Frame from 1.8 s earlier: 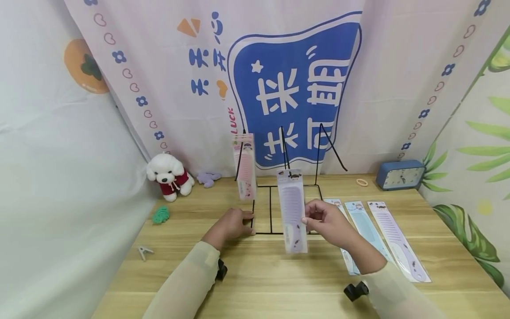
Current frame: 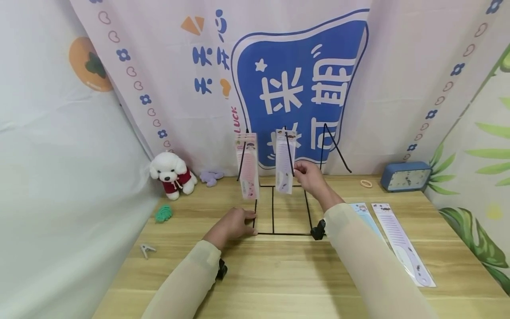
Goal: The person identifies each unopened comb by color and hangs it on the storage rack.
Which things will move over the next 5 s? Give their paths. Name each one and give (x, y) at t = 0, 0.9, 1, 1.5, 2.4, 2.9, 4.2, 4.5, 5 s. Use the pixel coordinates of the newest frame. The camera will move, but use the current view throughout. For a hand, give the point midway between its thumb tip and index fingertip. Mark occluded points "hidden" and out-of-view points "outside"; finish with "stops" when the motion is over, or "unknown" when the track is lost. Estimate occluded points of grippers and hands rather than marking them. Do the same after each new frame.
purple comb in clear packaging: (402, 243) (402, 243) (402, 243) (397, 240) (398, 231) (401, 204) (307, 211) (295, 210) (295, 206)
right hand: (287, 171) (339, 194) (358, 201) (389, 223) (398, 216) (400, 198) (310, 211) (298, 210) (295, 202)

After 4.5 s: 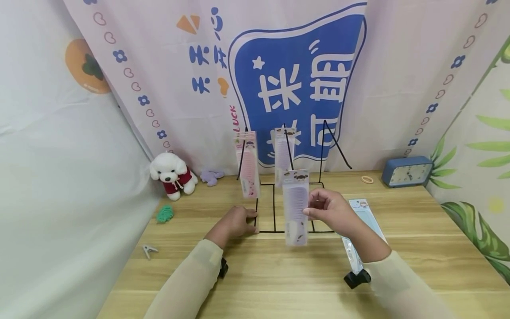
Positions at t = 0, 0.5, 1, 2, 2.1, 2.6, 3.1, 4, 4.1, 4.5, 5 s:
purple comb in clear packaging: (296, 208) (295, 204) (287, 180) (285, 164) stops
blue comb in clear packaging: (370, 222) (370, 222) (370, 222) (370, 222) (370, 222) (370, 222) (370, 222) (376, 238) (375, 238) (376, 236) (384, 218)
right hand: (298, 208) (296, 200) (288, 175) (287, 163) (287, 163) (287, 163) (300, 178) (366, 229) (367, 231) (368, 234) (381, 207)

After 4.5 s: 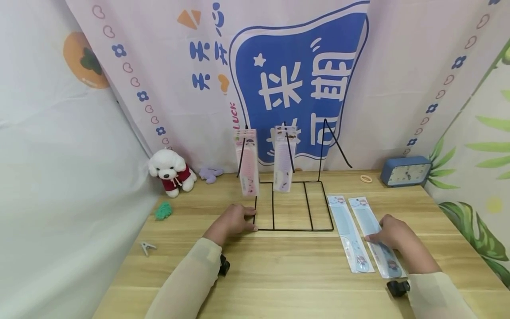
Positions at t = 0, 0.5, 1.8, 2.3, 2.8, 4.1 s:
blue comb in clear packaging: (375, 236) (384, 217) (348, 203) (343, 201) (334, 171) (325, 155)
right hand: (366, 233) (380, 206) (349, 208) (345, 203) (333, 170) (326, 159)

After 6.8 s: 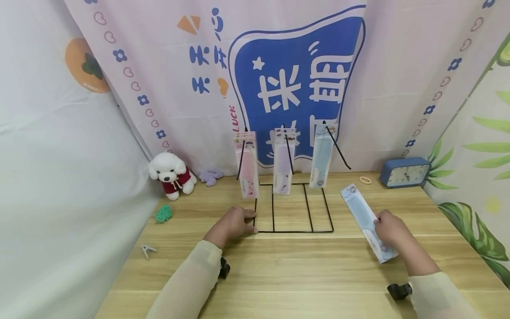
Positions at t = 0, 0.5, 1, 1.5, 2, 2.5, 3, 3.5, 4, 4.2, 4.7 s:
blue comb in clear packaging: (368, 222) (380, 191) (361, 203) (346, 203) (345, 203) (343, 201) (331, 177) (326, 166) (325, 163) stops
right hand: (370, 218) (376, 202) (354, 212) (343, 216) (343, 215) (343, 213) (332, 188) (325, 178) (323, 173) stops

